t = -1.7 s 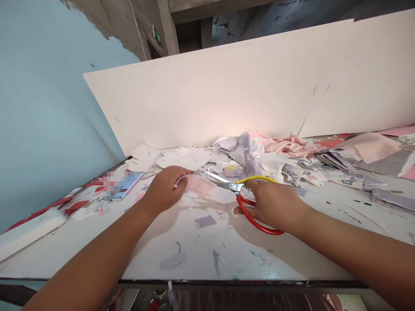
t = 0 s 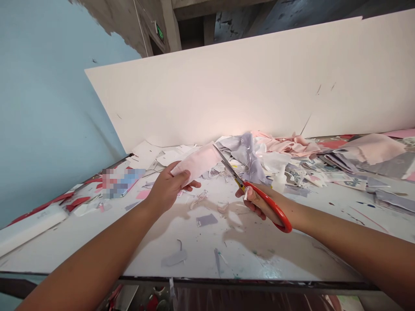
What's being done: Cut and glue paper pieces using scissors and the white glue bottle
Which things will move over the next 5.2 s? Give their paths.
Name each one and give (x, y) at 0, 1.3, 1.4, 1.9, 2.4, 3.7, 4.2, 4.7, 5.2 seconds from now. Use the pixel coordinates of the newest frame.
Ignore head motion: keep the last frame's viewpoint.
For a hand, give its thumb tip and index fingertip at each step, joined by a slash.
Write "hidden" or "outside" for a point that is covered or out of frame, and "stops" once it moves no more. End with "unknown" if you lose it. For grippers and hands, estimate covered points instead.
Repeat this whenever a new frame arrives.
left hand: (190, 171)/(189, 170) (191, 172)/(189, 171) (191, 172)/(189, 170) (191, 172)/(190, 169) (190, 173)/(190, 169) (195, 178)/(196, 175) (195, 178)/(197, 176) (188, 171)/(187, 168) (188, 171)/(187, 167)
right hand: (243, 188)/(239, 200) (245, 186)/(253, 205) (245, 185)/(252, 204) (242, 184)/(246, 201) (238, 186)/(244, 202) (241, 189)/(248, 202) (237, 189)/(252, 202) (242, 196)/(244, 203) (248, 191)/(248, 207)

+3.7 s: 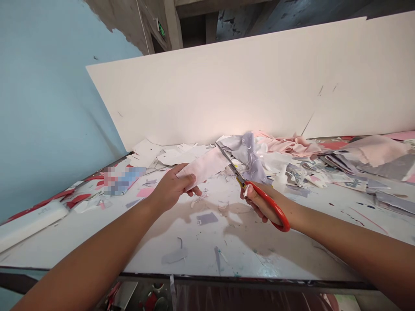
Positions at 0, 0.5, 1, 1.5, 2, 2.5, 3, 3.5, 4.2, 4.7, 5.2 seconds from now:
pale pink paper strip: (204, 166) (205, 166) (196, 158) (197, 159) (200, 161) (201, 162) (200, 162) (200, 161) (201, 163) (204, 168) (203, 166)
left hand: (196, 177)/(197, 173) (197, 176)/(198, 174) (190, 169)/(189, 167) (190, 169)/(188, 166) (193, 172)/(190, 171) (193, 173)/(190, 173) (193, 173)/(190, 172) (193, 173)/(192, 170) (194, 174)/(195, 170) (197, 177)/(199, 173) (195, 177)/(198, 174)
right hand: (243, 188)/(249, 202) (239, 187)/(253, 202) (243, 195)/(245, 202) (250, 190)/(249, 206) (249, 190)/(251, 206) (247, 189)/(245, 203) (243, 189)/(254, 205) (241, 190)/(253, 204) (241, 200)/(244, 206) (243, 196)/(245, 205) (241, 200)/(245, 202)

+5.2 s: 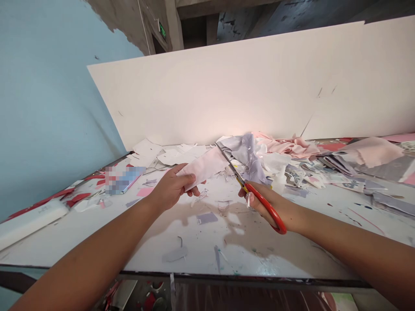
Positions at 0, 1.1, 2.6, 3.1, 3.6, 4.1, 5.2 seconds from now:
pale pink paper strip: (204, 166) (205, 167) (210, 181) (216, 188) (224, 196) (226, 198) (228, 199)
left hand: (196, 176)/(198, 173) (196, 176)/(198, 174) (189, 186)/(202, 182) (195, 192)/(208, 187) (220, 207)/(220, 199) (211, 203)/(211, 206) (218, 206)/(216, 213)
right hand: (241, 199)/(245, 202) (241, 190)/(256, 204) (247, 196)/(253, 196) (239, 194)/(234, 187) (236, 193)/(242, 190) stops

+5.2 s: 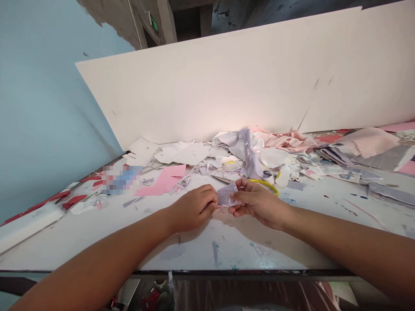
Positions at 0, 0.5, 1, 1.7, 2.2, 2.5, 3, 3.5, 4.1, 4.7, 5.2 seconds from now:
white glue bottle with yellow label: (283, 175) (283, 175) (283, 175) (283, 175) (283, 162) hidden (232, 179) (229, 181) (231, 184) stops
left hand: (214, 203)/(213, 210) (211, 199)/(210, 205) (210, 197)/(207, 204) (211, 195)/(209, 200) (208, 194)/(207, 195) (209, 196)/(208, 196) (212, 198)/(211, 198) (212, 199)/(211, 199) stops
right hand: (230, 194)/(236, 189) (250, 182)/(240, 177) (239, 187)/(254, 198) (271, 166)/(261, 162) (283, 171)/(272, 165) (262, 162)/(261, 153) (237, 183)/(237, 179) (235, 184)/(236, 181) (235, 185)/(238, 185) stops

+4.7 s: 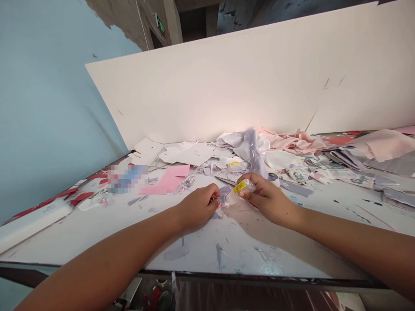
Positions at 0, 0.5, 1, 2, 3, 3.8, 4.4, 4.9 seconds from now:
white glue bottle with yellow label: (239, 190) (240, 189) (240, 188) (249, 183) (245, 187) (265, 161) (284, 149) (305, 172)
left hand: (218, 201)/(218, 201) (217, 201)/(217, 202) (218, 201)/(217, 202) (215, 197)/(217, 199) (219, 205)/(220, 201) (218, 211)/(229, 207) (218, 213)/(228, 209) (222, 212)/(229, 208)
right hand: (240, 190)/(243, 189) (240, 188)/(243, 188) (241, 186)/(244, 186) (249, 185)/(249, 178) (244, 189)/(244, 185) (271, 164)/(271, 163) (274, 166)/(275, 154) (295, 185)/(300, 172)

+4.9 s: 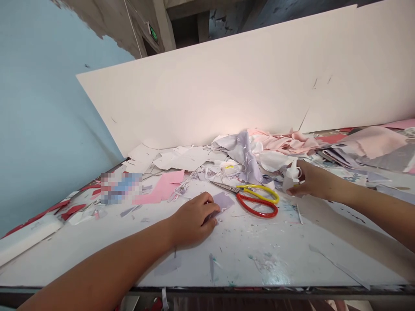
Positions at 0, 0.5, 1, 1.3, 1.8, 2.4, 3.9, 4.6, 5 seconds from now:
pale pink paper strip: (222, 201) (222, 202) (219, 200) (217, 201) (214, 204) (214, 197) (215, 206) stops
left hand: (215, 220)/(221, 214) (214, 219)/(219, 216) (214, 219)/(221, 220) (213, 216)/(218, 214) (208, 210)/(212, 205) (204, 201)/(204, 187) (205, 206)/(205, 191) stops
right hand: (288, 188)/(291, 174) (283, 183)/(287, 149) (240, 217)/(225, 210) (235, 215)/(222, 213) (226, 207)/(230, 210) (216, 202)/(212, 195) (220, 176)/(212, 179) (213, 182)/(212, 179) (211, 182)/(210, 178)

